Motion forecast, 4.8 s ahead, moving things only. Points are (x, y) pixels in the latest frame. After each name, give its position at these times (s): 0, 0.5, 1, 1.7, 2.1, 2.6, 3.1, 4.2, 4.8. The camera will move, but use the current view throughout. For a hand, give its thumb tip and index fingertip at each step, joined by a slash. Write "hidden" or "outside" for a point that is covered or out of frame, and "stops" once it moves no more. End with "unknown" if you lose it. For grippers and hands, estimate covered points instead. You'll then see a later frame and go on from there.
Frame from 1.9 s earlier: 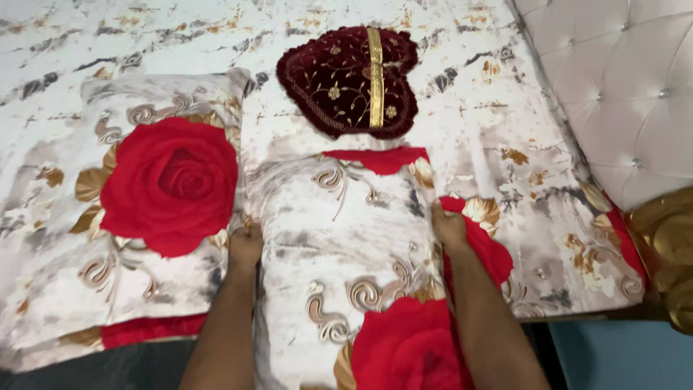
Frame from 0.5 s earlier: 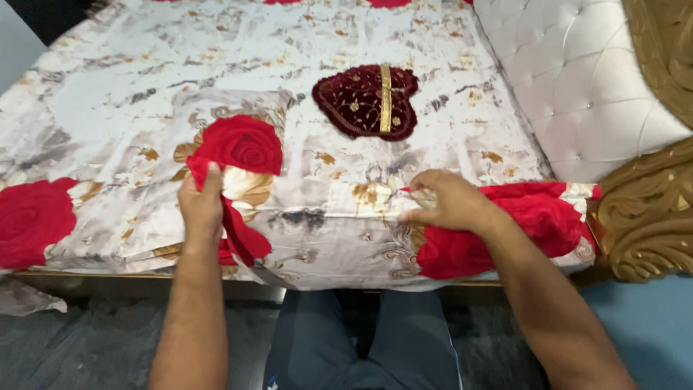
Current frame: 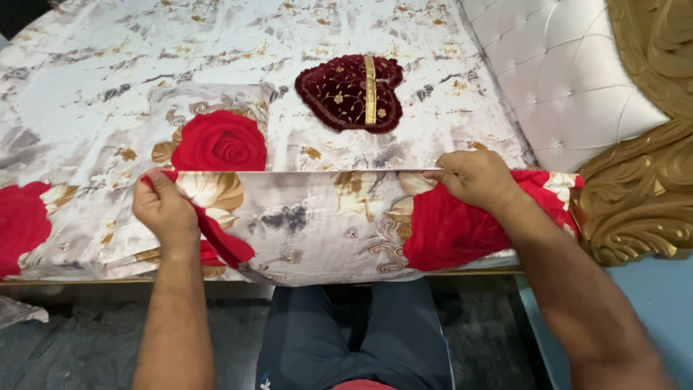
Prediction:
white pillow with red rose print: (357, 222) (346, 222) (336, 229) (343, 219) (354, 182) (370, 240) (367, 246) (379, 241) (369, 241)
left hand: (156, 167)/(174, 178) (166, 196)/(177, 191) (135, 186)/(151, 199) (117, 102)/(135, 123) (128, 184)/(147, 196) (218, 309)/(220, 299) (202, 324)/(214, 316) (232, 258)/(213, 249) (315, 303)/(299, 252)
right hand: (427, 174)/(450, 176) (509, 171)/(515, 174) (546, 179)/(554, 194) (556, 117)/(572, 133) (593, 184)/(594, 205) (512, 296)/(522, 313) (520, 326)/(515, 317) (486, 259)/(516, 249) (429, 297)/(451, 246)

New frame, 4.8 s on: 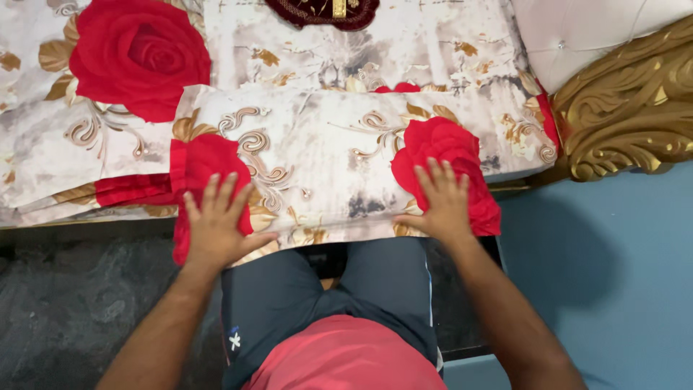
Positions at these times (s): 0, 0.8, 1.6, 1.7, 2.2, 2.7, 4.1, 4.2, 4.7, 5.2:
white pillow with red rose print: (330, 168) (319, 175) (320, 179) (328, 188) (335, 196) (329, 206) (320, 121) (320, 128) (340, 141) (339, 141)
left hand: (274, 239)/(248, 186) (284, 149)/(278, 124) (195, 187)/(196, 203) (189, 200)/(208, 205) (320, 144)/(317, 117) (247, 152)/(222, 134) (89, 81)/(93, 67) (74, 70)/(91, 70) (102, 67)/(120, 84) (111, 64)/(125, 83)
right hand: (396, 222)/(420, 167) (338, 160)/(342, 133) (464, 189)/(449, 198) (482, 194)/(456, 197) (351, 137)/(358, 117) (391, 138)/(401, 124) (555, 74)/(537, 71) (567, 76)/(545, 73) (577, 63)/(554, 82) (421, 99)/(453, 53)

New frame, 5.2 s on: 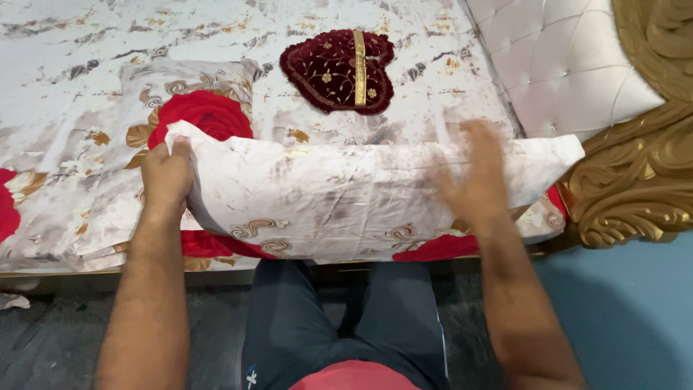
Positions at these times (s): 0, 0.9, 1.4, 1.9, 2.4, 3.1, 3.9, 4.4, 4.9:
white pillow with red rose print: (363, 200) (357, 281) (412, 106) (355, 265) (357, 271) (339, 227) (332, 223) (342, 226) (352, 225)
left hand: (183, 136)/(190, 150) (205, 179)/(194, 188) (310, 238)/(325, 229) (404, 377)/(409, 382) (234, 233)/(223, 252) (301, 186)/(295, 169) (242, 226)/(224, 210) (191, 271)/(212, 272) (194, 269)/(191, 284)
right hand: (438, 167)/(464, 129) (391, 194)/(402, 181) outside (295, 339)/(299, 333) (480, 236)/(480, 255) (355, 216)/(366, 196) (461, 234)/(460, 230) (504, 256)/(467, 249) (521, 252)/(516, 263)

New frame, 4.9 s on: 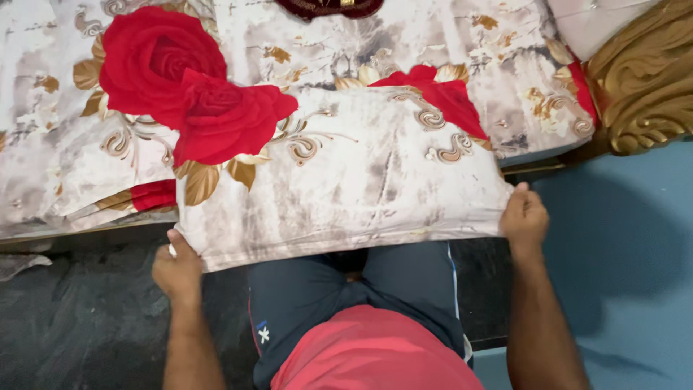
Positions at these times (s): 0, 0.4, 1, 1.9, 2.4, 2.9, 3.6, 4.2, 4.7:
white pillow with red rose print: (338, 171) (336, 173) (326, 169) (342, 164) (348, 218) (407, 69) (329, 211) (330, 213) (334, 182)
left hand: (175, 233)/(177, 248) (325, 206)/(323, 172) (234, 245)/(191, 204) (60, 149)/(72, 148) (157, 122)/(149, 126) (259, 202)/(274, 198) (419, 320)/(431, 320) (251, 211)/(228, 191) (319, 179)/(317, 152)
right hand: (523, 184)/(516, 196) (319, 204)/(324, 175) (462, 208)/(488, 170) (603, 91)/(603, 93) (517, 86)/(526, 73) outside (242, 318)/(226, 307) (394, 192)/(414, 163) (370, 169)/(373, 143)

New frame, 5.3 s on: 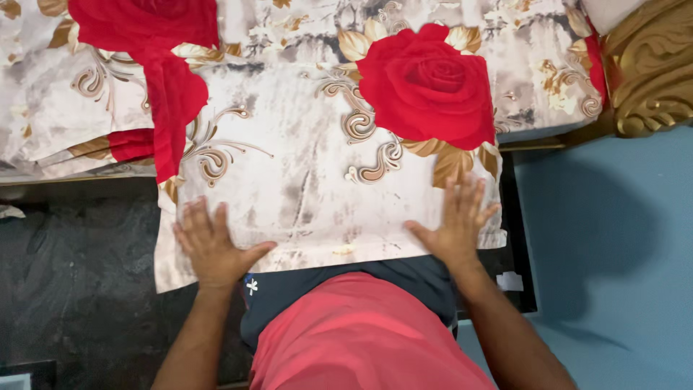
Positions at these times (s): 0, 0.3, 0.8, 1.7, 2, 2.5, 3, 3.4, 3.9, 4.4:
white pillow with red rose print: (327, 168) (326, 166) (326, 167) (341, 38) (323, 84) (319, 82) (331, 103) (325, 107) (318, 108) (322, 118)
left hand: (274, 245)/(220, 201) (202, 236)/(174, 227) (157, 234)/(168, 237) (100, 77)/(82, 61) (168, 176)/(175, 175) (183, 167)/(189, 169) (185, 206)/(184, 204) (322, 126)/(315, 96) (226, 182)/(180, 144) (186, 190)/(215, 186)
right hand: (405, 226)/(453, 178) (507, 206)/(487, 194) (485, 213)/(483, 216) (554, 58)/(554, 33) (490, 144)/(479, 154) (468, 148)/(460, 152) (490, 184)/(487, 183) (322, 128)/(327, 96) (442, 177)/(481, 139) (479, 165)/(464, 159)

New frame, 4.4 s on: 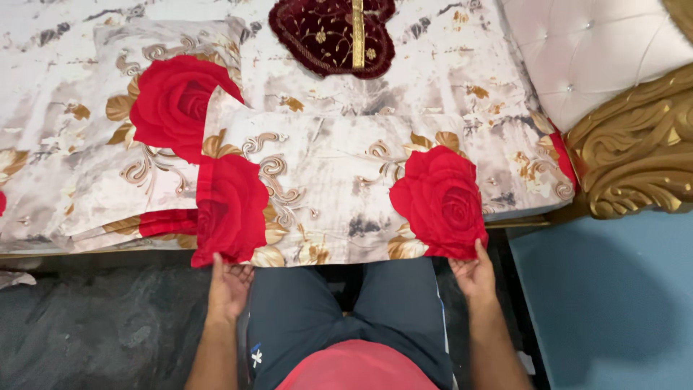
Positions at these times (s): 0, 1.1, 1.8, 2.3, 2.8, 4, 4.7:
white pillow with red rose print: (338, 190) (392, 178) (361, 151) (356, 179) (342, 165) (344, 165) (348, 169)
left hand: (212, 251)/(237, 248) (247, 177)/(262, 168) (330, 178)/(355, 169) (301, 247)/(311, 244) (258, 241)/(256, 238) (333, 275)/(319, 273) (336, 279)/(335, 276)
right hand: (482, 235)/(468, 229) (535, 212)/(570, 171) (423, 295)/(393, 296) (458, 247)/(454, 232) (427, 247)/(435, 227) (358, 276)/(363, 272) (361, 275)/(360, 272)

